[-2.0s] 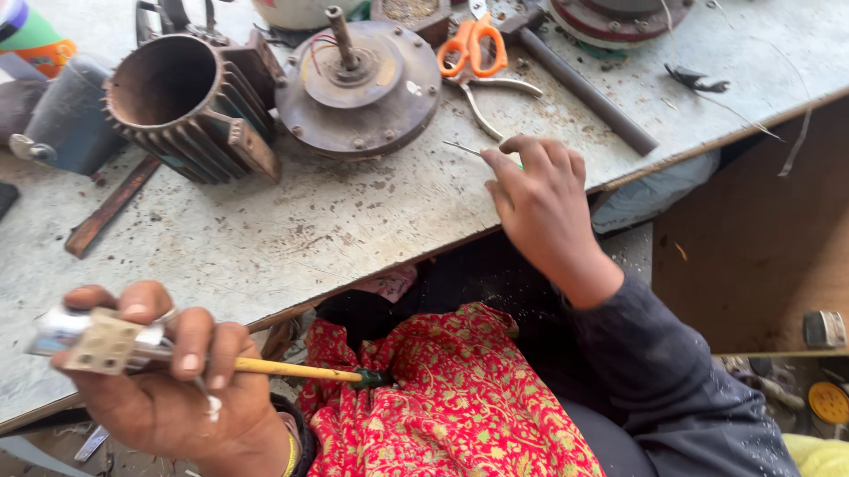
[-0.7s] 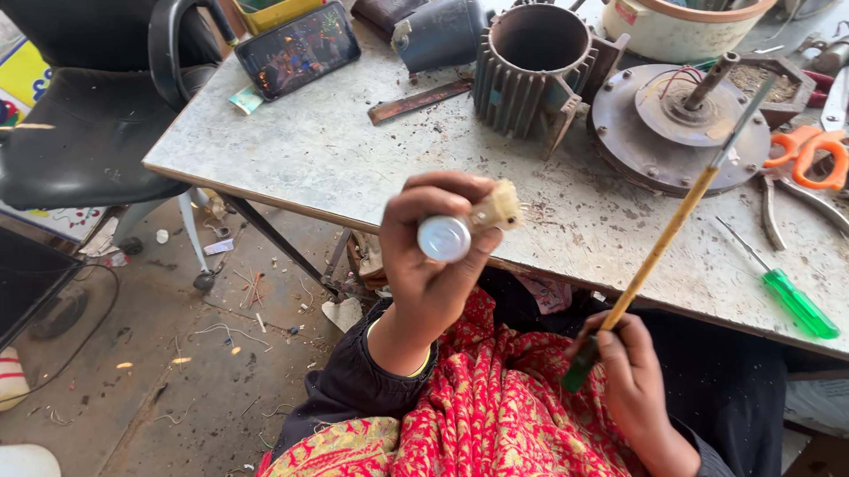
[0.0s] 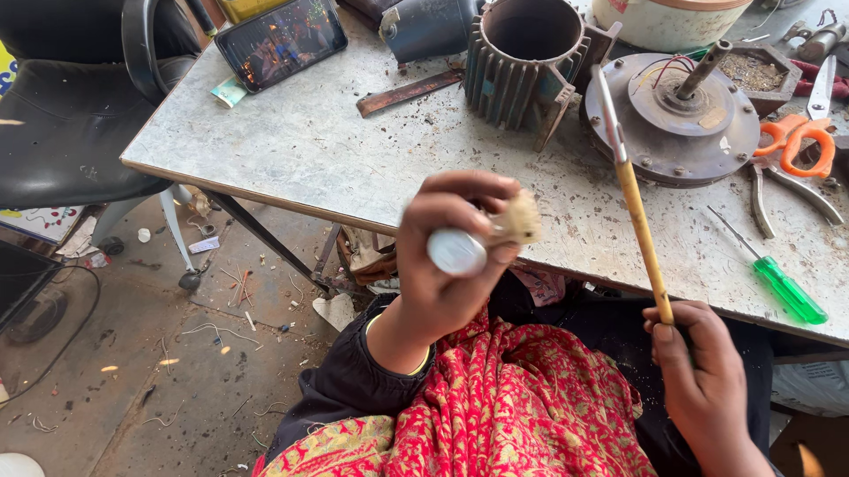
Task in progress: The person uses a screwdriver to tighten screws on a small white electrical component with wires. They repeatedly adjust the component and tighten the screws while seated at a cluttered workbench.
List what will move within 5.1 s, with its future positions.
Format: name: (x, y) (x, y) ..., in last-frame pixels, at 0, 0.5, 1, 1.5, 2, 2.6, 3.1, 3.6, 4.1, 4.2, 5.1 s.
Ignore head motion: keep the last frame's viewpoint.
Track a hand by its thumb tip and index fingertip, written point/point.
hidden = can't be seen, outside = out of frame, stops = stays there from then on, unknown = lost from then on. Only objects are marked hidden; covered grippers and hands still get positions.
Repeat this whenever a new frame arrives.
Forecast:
long yellow screwdriver with dark green handle: (639, 223) (592, 323) (577, 308) (563, 304) (549, 304) (553, 301) (559, 307) (566, 327) (558, 325) (556, 323) (570, 331)
white terminal block with capacitor and wires: (494, 232) (444, 211) (456, 195) (450, 187) (438, 184) (442, 180) (460, 180) (469, 204) (462, 203) (458, 211) (440, 243)
left hand: (513, 245)/(479, 219) (411, 219)/(442, 191) (417, 192)/(459, 174) (415, 192)/(474, 175) (413, 196)/(459, 174) (434, 199)/(439, 158) (448, 198)/(458, 152) (457, 208)/(482, 184) (429, 174)/(465, 187) (427, 173)/(457, 198) (433, 170)/(441, 214)
right hand: (661, 329)/(654, 317) (652, 373)/(654, 348) (650, 371)/(653, 342) (634, 376)/(642, 343) (634, 378)/(640, 348) (630, 392)/(634, 342) (622, 403)/(617, 349) (625, 424)/(622, 389) (613, 432)/(614, 399) (612, 422)/(616, 392) (665, 409)/(668, 359)

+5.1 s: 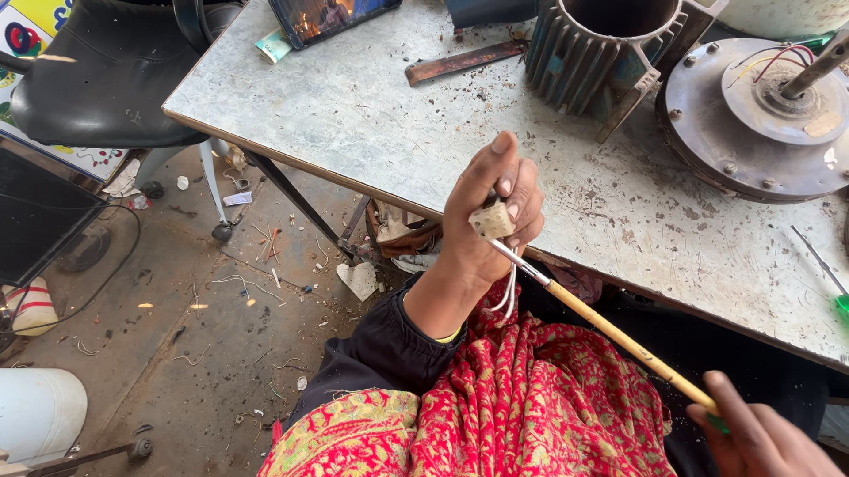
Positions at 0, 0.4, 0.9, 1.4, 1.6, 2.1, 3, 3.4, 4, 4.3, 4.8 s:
long yellow screwdriver with dark green handle: (605, 326) (580, 345) (574, 342) (577, 340) (564, 350) (570, 341) (827, 350) (824, 265) (665, 306) (604, 325) (592, 337)
white terminal block with capacitor and wires: (492, 221) (504, 226) (519, 217) (513, 216) (500, 228) (499, 194) (721, 380) (714, 410) (568, 214) (508, 186) (502, 203)
left hand: (495, 139)/(496, 189) (523, 149)/(511, 196) (530, 149)/(519, 192) (533, 155)/(513, 188) (535, 171)/(509, 194) (488, 128)/(487, 169) (685, 362)/(743, 341) (692, 423)/(754, 366) (541, 165)/(572, 185) (486, 135)/(498, 149) (490, 143)/(507, 161)
right hand: (698, 419)/(711, 368) (629, 439)/(639, 410) (617, 450)/(608, 432) (630, 452)/(620, 434) (630, 460)/(617, 437) (628, 457)/(617, 436) (749, 436)/(734, 411) (761, 436)/(768, 417) (686, 459)/(702, 410) (660, 464)/(660, 410) (649, 464)/(650, 416)

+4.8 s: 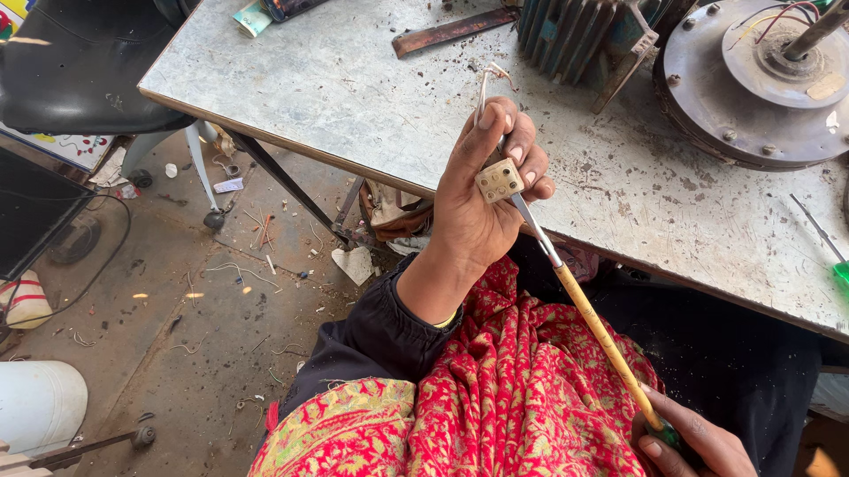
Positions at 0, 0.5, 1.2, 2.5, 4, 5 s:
white terminal block with capacitor and wires: (499, 179) (521, 154) (530, 154) (525, 168) (520, 183) (542, 165)
left hand: (485, 115)/(503, 134) (476, 108)/(541, 132) (487, 117)/(546, 130) (515, 139)/(538, 148) (524, 157)/(525, 136) (540, 152)/(560, 105)
right hand: (650, 442)/(651, 395) (652, 443)/(654, 394) (653, 441)/(652, 388) (633, 434)/(637, 387) (617, 430)/(632, 379) (632, 418)/(650, 364)

